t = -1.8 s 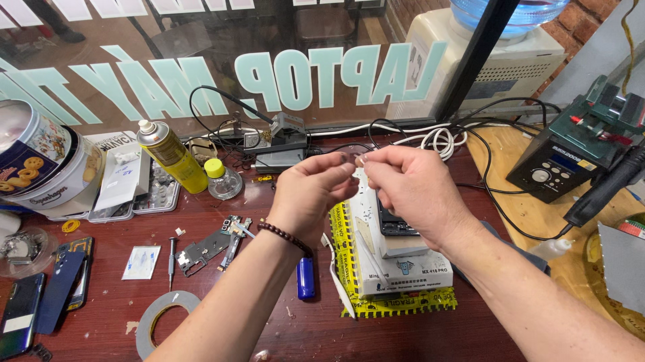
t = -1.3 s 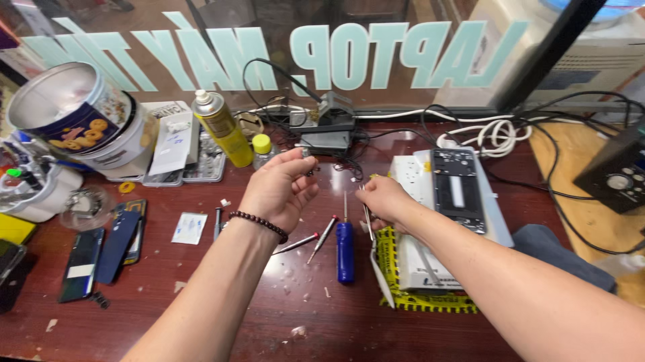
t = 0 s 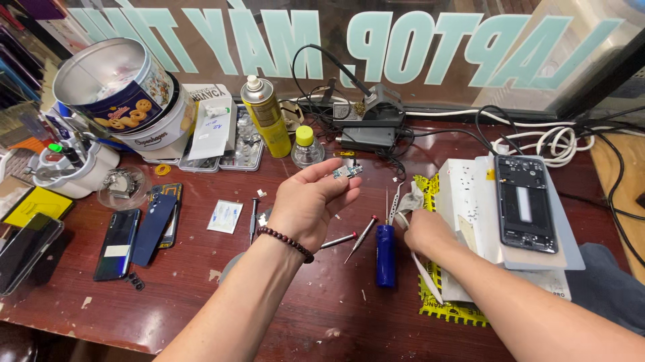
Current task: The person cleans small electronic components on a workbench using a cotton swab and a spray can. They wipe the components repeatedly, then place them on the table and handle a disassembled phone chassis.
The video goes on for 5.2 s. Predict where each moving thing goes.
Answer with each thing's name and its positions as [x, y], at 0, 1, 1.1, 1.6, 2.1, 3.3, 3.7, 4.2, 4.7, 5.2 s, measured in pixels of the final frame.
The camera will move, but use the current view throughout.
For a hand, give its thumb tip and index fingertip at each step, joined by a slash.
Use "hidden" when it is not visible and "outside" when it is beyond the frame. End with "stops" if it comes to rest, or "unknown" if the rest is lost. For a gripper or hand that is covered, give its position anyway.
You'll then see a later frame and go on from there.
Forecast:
small green circuit board: [348, 172] [405, 161] [405, 161] [327, 149] [275, 144] [284, 154] [283, 157] [292, 147] [366, 158] [393, 172]
white toothbrush: [419, 263] hidden hidden [387, 142] [271, 145] [233, 84] [230, 82] [206, 79] [375, 185] [572, 239]
left hand: [341, 178]/[341, 163] [402, 178]/[389, 150] [402, 171]/[392, 155] [320, 150]/[320, 142] [270, 151]/[269, 132] [278, 152]/[277, 147] [277, 155]/[281, 150] [290, 148]/[284, 136] [363, 157]/[357, 146] [393, 173]/[384, 158]
right hand: [412, 233]/[416, 230] [429, 157]/[423, 153] [426, 157]/[421, 154] [378, 124]/[363, 125] [335, 127]/[330, 137] [301, 97]/[295, 76] [303, 101]/[298, 92] [300, 94]/[289, 72] [403, 177]/[383, 135] [439, 186]/[416, 145]

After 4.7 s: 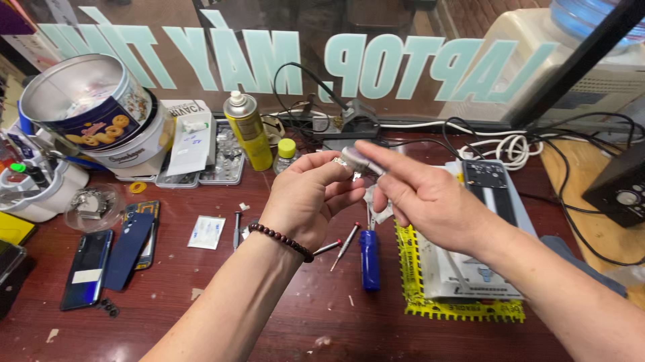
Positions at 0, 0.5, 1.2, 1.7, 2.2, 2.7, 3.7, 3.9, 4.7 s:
small green circuit board: [348, 167] [373, 179] [377, 187] [378, 184] [377, 175] [374, 169] stops
white toothbrush: [383, 174] [412, 180] [427, 178] [426, 178] [429, 176] [421, 179] [413, 186] [404, 188] [413, 175]
left hand: [345, 166]/[338, 156] [373, 180]/[364, 166] [375, 188]/[370, 173] [378, 187]/[372, 172] [377, 176]/[373, 161] [374, 172]/[368, 156] [371, 178]/[366, 163] stops
right hand: [384, 183]/[362, 144] [416, 190]/[393, 153] [417, 186]/[400, 153] [422, 185]/[403, 151] [427, 183]/[409, 150] [418, 187]/[400, 152] [414, 189]/[397, 157] [406, 196]/[385, 162] [412, 183]/[396, 150]

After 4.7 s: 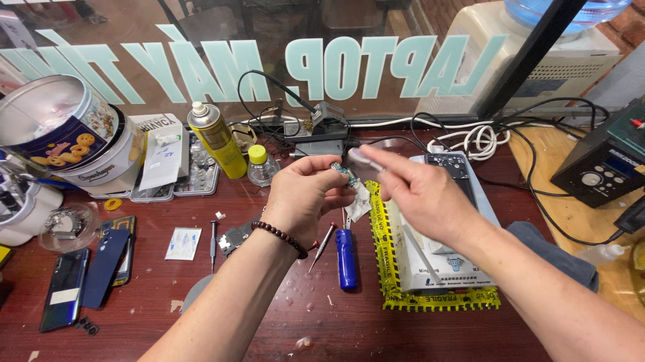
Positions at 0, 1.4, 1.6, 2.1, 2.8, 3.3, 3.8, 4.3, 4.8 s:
small green circuit board: [344, 172] [348, 179] [350, 167] [350, 159] [351, 163] stops
white toothbrush: [383, 171] [389, 174] [394, 167] [381, 172] [396, 157] [397, 163] [394, 169] [392, 173] [385, 175]
left hand: [345, 176]/[340, 162] [346, 180]/[346, 168] [348, 170]/[344, 157] [354, 160]/[348, 148] [354, 166]/[350, 150] [350, 166]/[346, 151] [354, 169]/[349, 155] stops
right hand: [382, 179]/[365, 148] [385, 183]/[369, 150] [398, 177]/[381, 147] [387, 177]/[366, 146] [395, 166]/[379, 135] [396, 170]/[381, 141] [392, 173]/[374, 146] [393, 179]/[374, 151] [389, 181]/[370, 151]

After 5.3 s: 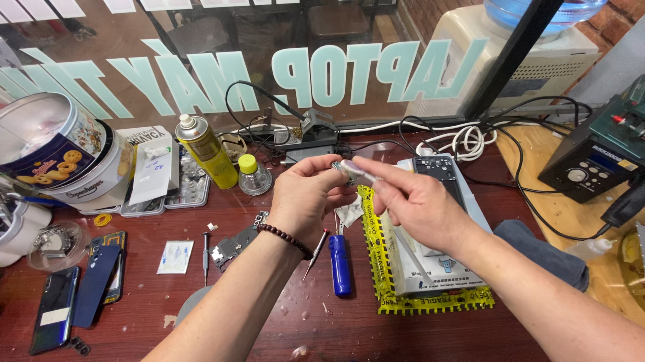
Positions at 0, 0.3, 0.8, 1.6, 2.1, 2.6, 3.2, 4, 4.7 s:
small green circuit board: [343, 171] [343, 172] [339, 174] [332, 161] [325, 160] [286, 175] [260, 197] [262, 195] [318, 160]
white toothbrush: [375, 182] [384, 176] [373, 183] [377, 167] [372, 172] [332, 153] [242, 128] [245, 130] [372, 161]
left hand: [345, 175]/[340, 162] [342, 174]/[338, 161] [339, 179]/[334, 165] [331, 164]/[322, 150] [325, 164]/[317, 152] [283, 176]/[271, 173] [262, 199]/[257, 192] [263, 197]/[260, 190] [313, 162]/[309, 156]
right hand: [379, 188]/[359, 160] [383, 180]/[365, 154] [376, 187]/[357, 161] [379, 176]/[361, 144] [372, 180]/[354, 152] [321, 152]/[310, 139] [231, 127]/[228, 117] [232, 127]/[227, 119] [375, 168]/[356, 140]

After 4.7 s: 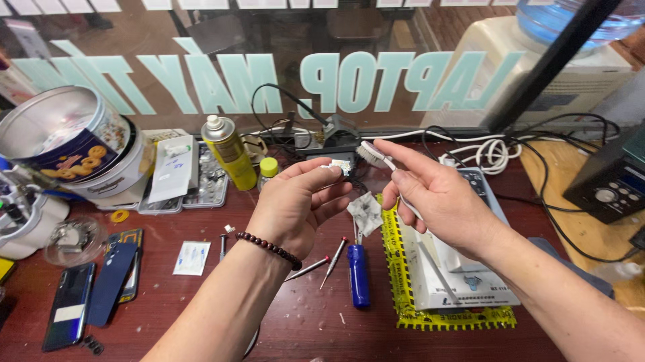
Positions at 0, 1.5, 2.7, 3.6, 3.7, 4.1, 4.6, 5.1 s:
small green circuit board: [340, 167] [366, 182] [361, 187] stops
white toothbrush: [395, 171] [406, 177] [403, 180] [386, 192] [404, 179] [387, 193] [389, 196] [392, 186]
left hand: [334, 169]/[330, 162] [357, 183]/[349, 172] stops
right hand: [398, 178]/[379, 148] [409, 187]/[389, 152] [399, 190]/[381, 158] [393, 200]/[371, 171] [403, 187]/[383, 153] [395, 202]/[372, 172] [398, 205]/[375, 174] [398, 196]/[377, 166]

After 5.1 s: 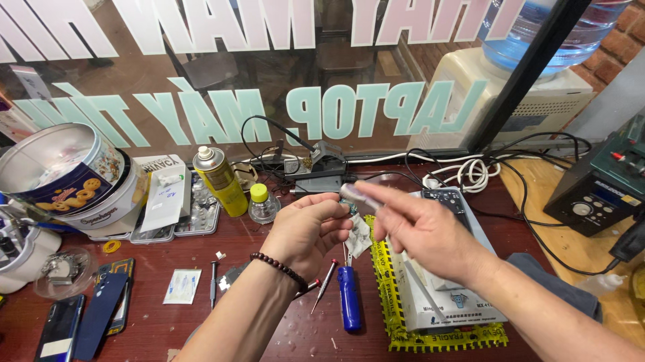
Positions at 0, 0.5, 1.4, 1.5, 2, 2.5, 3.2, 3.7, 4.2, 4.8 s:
small green circuit board: [348, 207] [347, 206] [342, 206] [345, 209] [239, 234] [240, 250] stops
white toothbrush: [378, 206] [381, 205] [369, 201] [375, 195] [375, 220] [382, 251] [381, 259] [383, 255] [384, 250] [374, 217]
thin pale flex cable strip: hidden hidden hidden hidden [288, 258] [288, 258] [288, 258] [301, 248] [314, 243] [341, 234]
left hand: [341, 207]/[333, 197] [340, 206]/[334, 197] [340, 205]/[322, 191] [342, 209]/[325, 196] [236, 232]/[232, 225] [243, 248]/[240, 246] [273, 270]/[266, 272] [286, 267]/[288, 266] [317, 257]/[315, 254] [347, 213]/[347, 221]
right hand: [384, 216]/[363, 187] [387, 214]/[367, 183] [371, 208]/[350, 178] [375, 201]/[352, 170] [370, 221]/[352, 198] [371, 234]/[357, 213] [366, 237]/[354, 217] [371, 238]/[358, 215] [377, 237]/[364, 213] [371, 221]/[356, 199]

